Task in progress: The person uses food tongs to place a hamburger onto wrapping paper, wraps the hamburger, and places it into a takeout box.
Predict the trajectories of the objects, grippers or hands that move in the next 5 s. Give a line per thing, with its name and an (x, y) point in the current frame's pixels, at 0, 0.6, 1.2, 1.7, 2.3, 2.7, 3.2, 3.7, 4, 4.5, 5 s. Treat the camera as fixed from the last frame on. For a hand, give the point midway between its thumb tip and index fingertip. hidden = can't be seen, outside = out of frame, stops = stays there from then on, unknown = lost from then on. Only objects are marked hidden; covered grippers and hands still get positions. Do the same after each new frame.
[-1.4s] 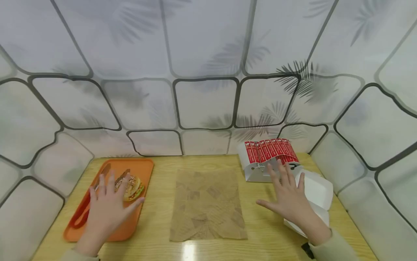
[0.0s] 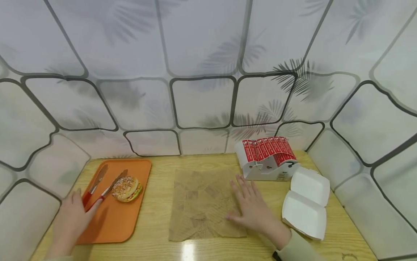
red-handled metal tongs: (96, 196) (96, 196) (97, 195) (96, 195) (92, 194) (84, 193) (82, 198) (87, 209) (90, 215) (94, 222) (100, 219)
left hand: (91, 193) (90, 200) (90, 201) (92, 201) (87, 199) (77, 199) (76, 206) (77, 220) (81, 225) (85, 232) (91, 228)
right hand: (228, 197) (224, 209) (222, 213) (221, 212) unknown

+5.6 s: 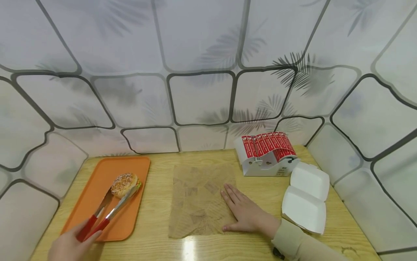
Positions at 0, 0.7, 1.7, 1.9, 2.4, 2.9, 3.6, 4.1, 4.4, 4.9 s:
red-handled metal tongs: (102, 217) (119, 209) (158, 207) (165, 206) (176, 209) (178, 212) (174, 210) (164, 203) (154, 200) (134, 198)
sesame-bun hamburger: (126, 185) (144, 181) (187, 183) (194, 186) (203, 190) (206, 193) stops
left hand: (95, 225) (112, 218) (153, 213) (159, 213) (170, 214) (172, 218) (167, 216) (157, 209) (147, 207) (129, 205)

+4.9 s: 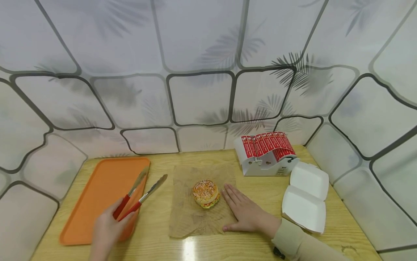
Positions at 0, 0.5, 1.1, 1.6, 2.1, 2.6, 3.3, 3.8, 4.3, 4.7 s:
red-handled metal tongs: (134, 199) (119, 197) (113, 196) stops
left hand: (129, 206) (115, 204) (109, 202) (107, 204) (104, 200) (113, 192) (141, 181) (157, 176) (171, 174) (175, 173)

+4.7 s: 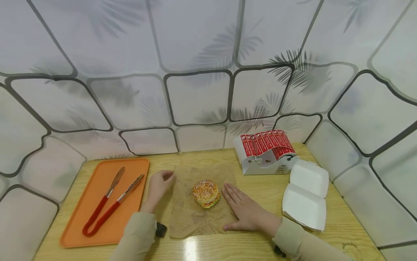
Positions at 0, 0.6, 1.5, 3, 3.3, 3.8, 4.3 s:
left hand: (175, 174) (179, 175) (190, 180) (209, 200) unknown
right hand: (222, 207) (222, 207) (222, 207) (225, 208) (229, 214) (235, 215) (236, 212)

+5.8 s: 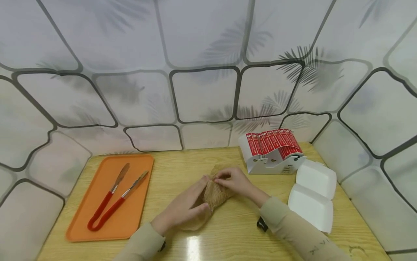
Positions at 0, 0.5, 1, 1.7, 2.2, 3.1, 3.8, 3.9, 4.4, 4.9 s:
left hand: (208, 190) (216, 207) (214, 203) (214, 203) unknown
right hand: (214, 180) (213, 179) (211, 178) (214, 174) (235, 170) (245, 174) (241, 173) (240, 173) (238, 173) (233, 167)

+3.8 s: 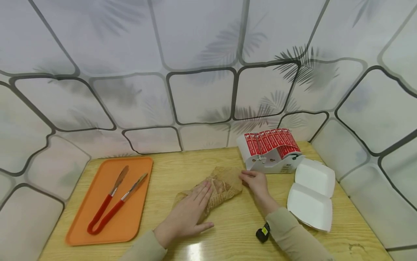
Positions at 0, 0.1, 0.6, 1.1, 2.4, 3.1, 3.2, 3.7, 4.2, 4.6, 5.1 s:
brown wrapping paper: (212, 195) (212, 195) (213, 194) (212, 195) (207, 197) (205, 198) stops
left hand: (213, 205) (213, 205) (213, 205) (213, 205) (212, 205) (203, 199) (203, 199) (201, 205) (186, 221) (177, 217) (184, 210)
right hand: (241, 173) (240, 174) (237, 173) (232, 168) (210, 188) (208, 194) (208, 194) (207, 198) stops

